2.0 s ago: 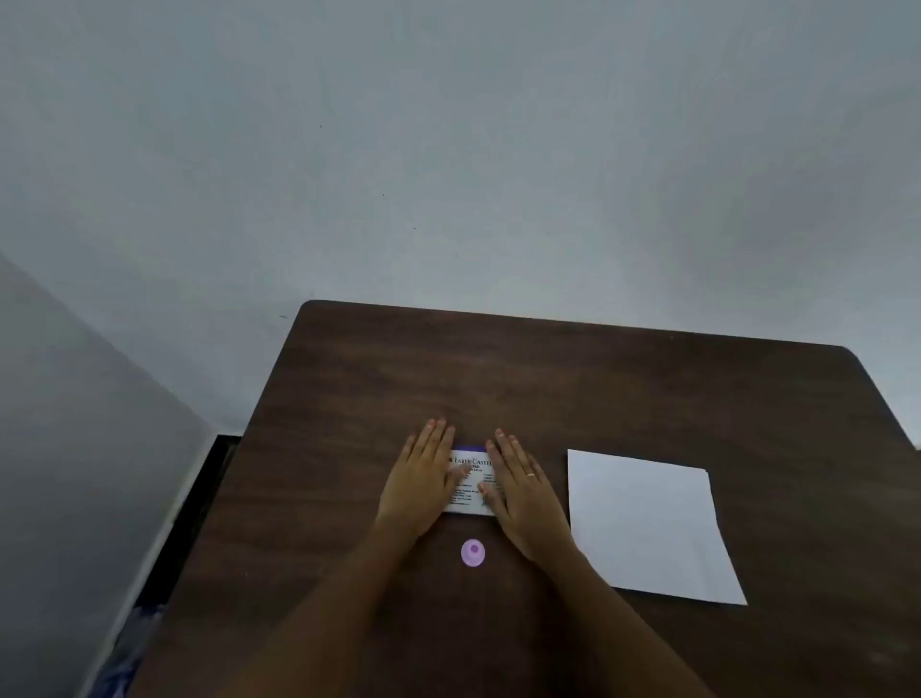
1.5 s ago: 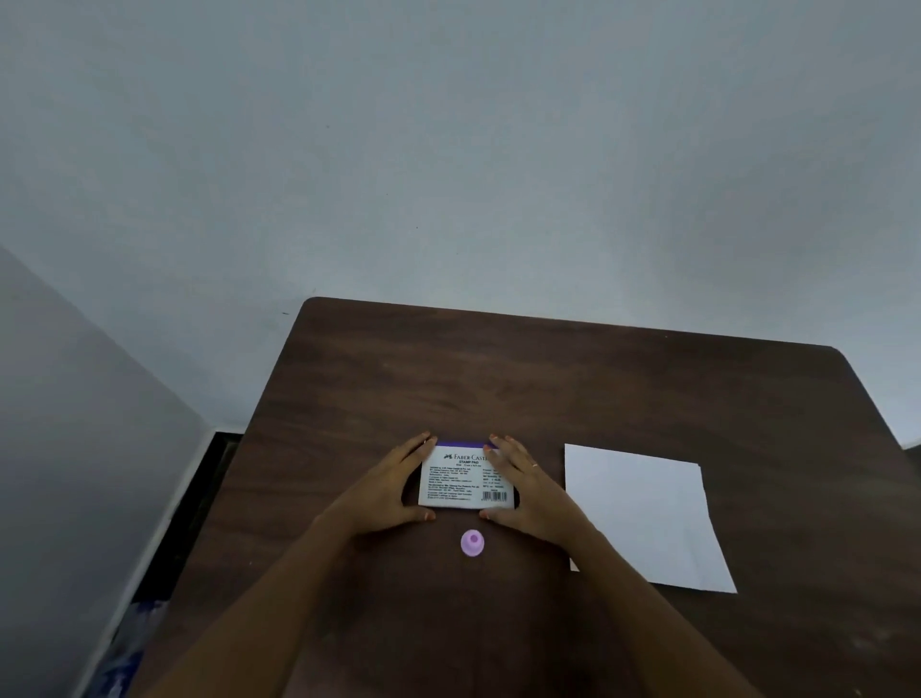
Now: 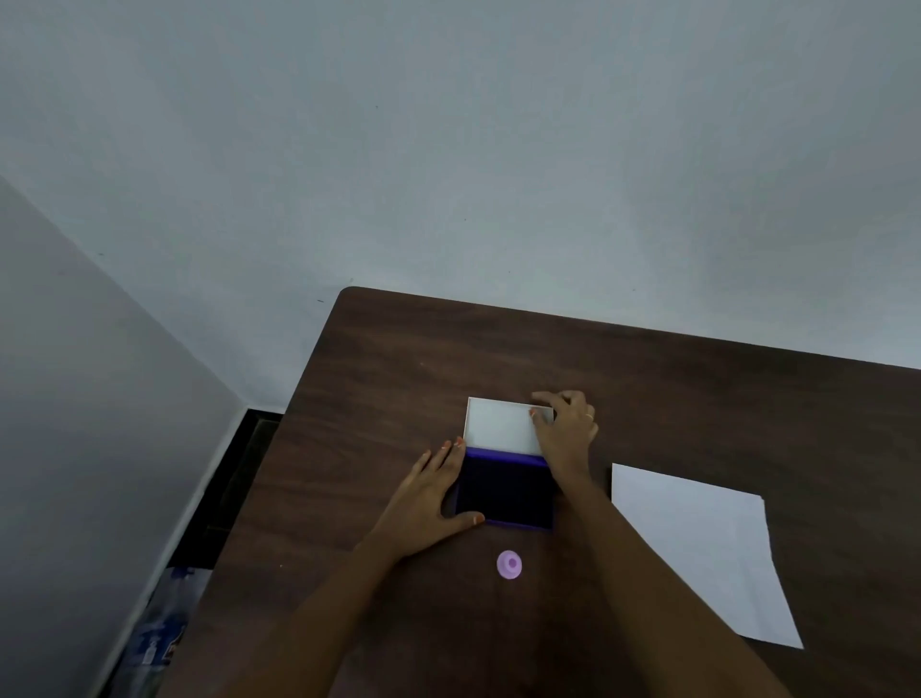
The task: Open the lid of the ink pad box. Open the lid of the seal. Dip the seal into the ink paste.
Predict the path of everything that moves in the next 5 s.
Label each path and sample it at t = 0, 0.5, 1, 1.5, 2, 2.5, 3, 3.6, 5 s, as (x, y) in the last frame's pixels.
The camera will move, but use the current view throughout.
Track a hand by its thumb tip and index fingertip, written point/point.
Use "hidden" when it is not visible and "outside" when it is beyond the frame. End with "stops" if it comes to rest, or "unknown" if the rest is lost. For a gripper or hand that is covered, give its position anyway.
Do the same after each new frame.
small pink seal stamp: (509, 564) (509, 564) (525, 544) (551, 542) (564, 532) (579, 527) (563, 521) (543, 500) (473, 474)
round yellow smiley seal cap: hidden hidden (509, 547) (540, 538) (509, 504) (504, 551) stops
left hand: (482, 511)/(461, 434) (469, 498)/(449, 440) (509, 574)/(512, 540) (547, 557)/(542, 526) (519, 518)/(512, 494) (510, 564)/(513, 530) (513, 565)/(514, 521) (501, 544)/(497, 502) (467, 517)/(465, 452)
right hand: (537, 410)/(538, 396) (486, 548)/(489, 525) (517, 540)/(517, 531) (542, 537)/(537, 531) (565, 540)/(561, 529) (580, 539)/(562, 517) (570, 535)/(569, 514) (547, 504)/(547, 489) (473, 482)/(467, 459)

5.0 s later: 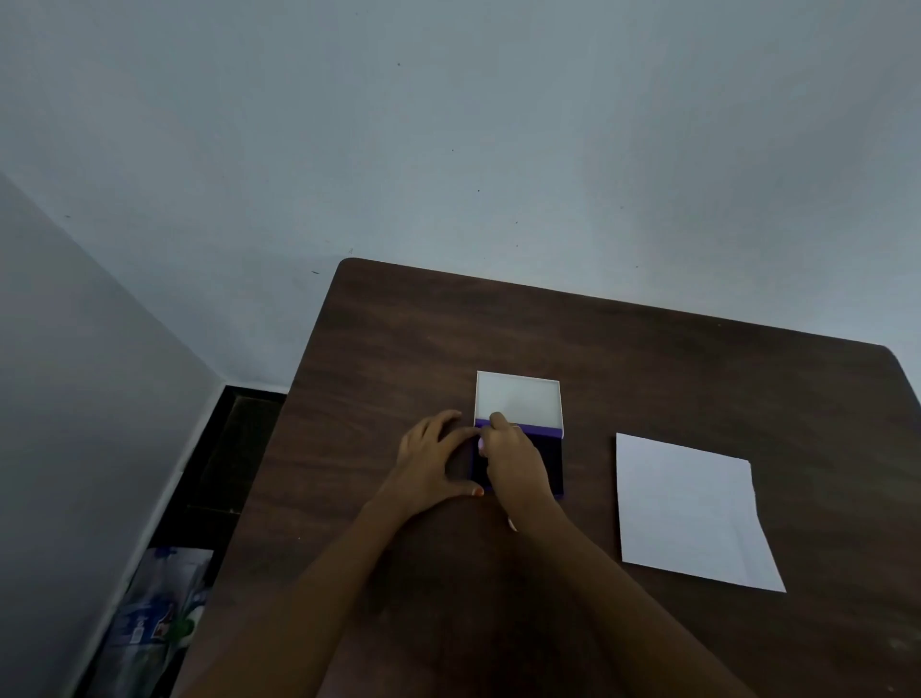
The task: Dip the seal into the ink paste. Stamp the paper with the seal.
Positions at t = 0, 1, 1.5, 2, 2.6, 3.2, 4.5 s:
small pink seal stamp: (484, 445) (590, 435) (696, 465) (660, 454) (646, 439) (651, 439) (749, 462)
left hand: (479, 486)/(474, 424) (514, 448)/(500, 416) (630, 499)/(625, 437) (624, 516)/(620, 439) (623, 514)/(618, 442) (627, 519)/(630, 449) (684, 513)/(710, 460)
right hand: (485, 452)/(478, 431) (596, 440)/(590, 430) (700, 465)/(691, 460) (666, 452)/(654, 452) (655, 431)/(648, 436) (660, 435)/(649, 443) (746, 453)/(749, 456)

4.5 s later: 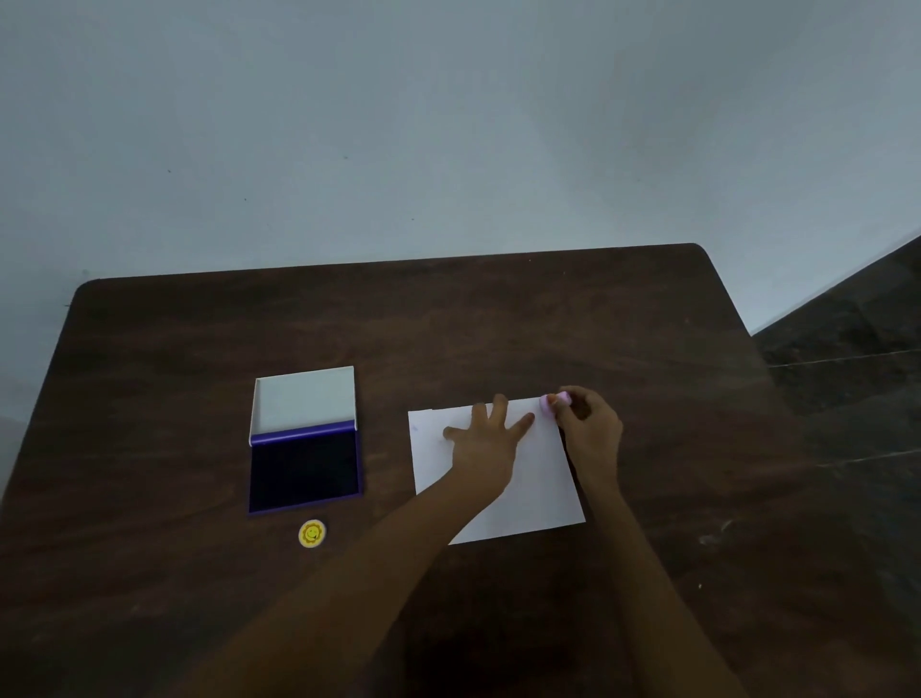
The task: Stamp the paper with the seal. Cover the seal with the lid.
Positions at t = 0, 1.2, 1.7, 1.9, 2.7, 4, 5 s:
small pink seal stamp: (555, 402) (537, 412) (537, 411) (536, 412) (595, 432) (349, 538) (332, 526)
left hand: (506, 470)/(527, 408) (504, 473)/(520, 409) (504, 473)/(520, 409) (503, 469)/(521, 409) (490, 453)/(509, 401) (324, 536)/(329, 500) (308, 541)/(320, 517)
right hand: (549, 394)/(558, 394) (531, 406)/(544, 405) (532, 405)/(537, 406) (533, 404)/(535, 402) (602, 428)/(594, 429) (355, 525)/(347, 528) (308, 517)/(323, 519)

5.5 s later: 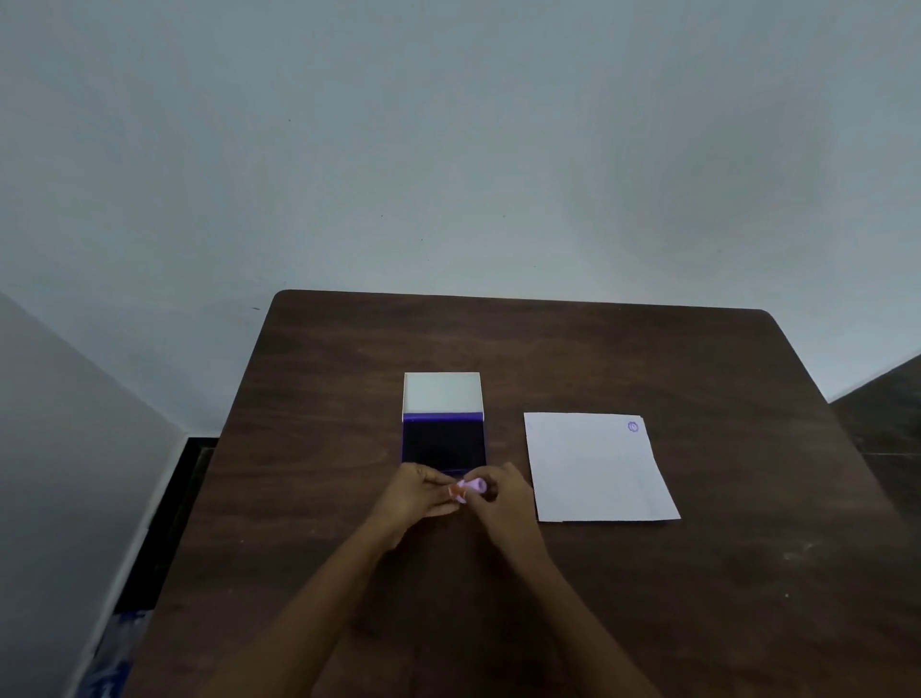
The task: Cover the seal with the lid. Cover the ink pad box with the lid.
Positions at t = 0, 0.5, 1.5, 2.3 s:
white hinged ink pad lid: (442, 393) (442, 393) (445, 418) (444, 442)
left hand: (460, 489)/(467, 487) (392, 416)/(390, 405) (396, 434)/(401, 411) (397, 467)/(407, 471)
right hand: (461, 485)/(464, 481) (472, 448)/(477, 453) (489, 427)/(479, 414) (476, 470)/(472, 455)

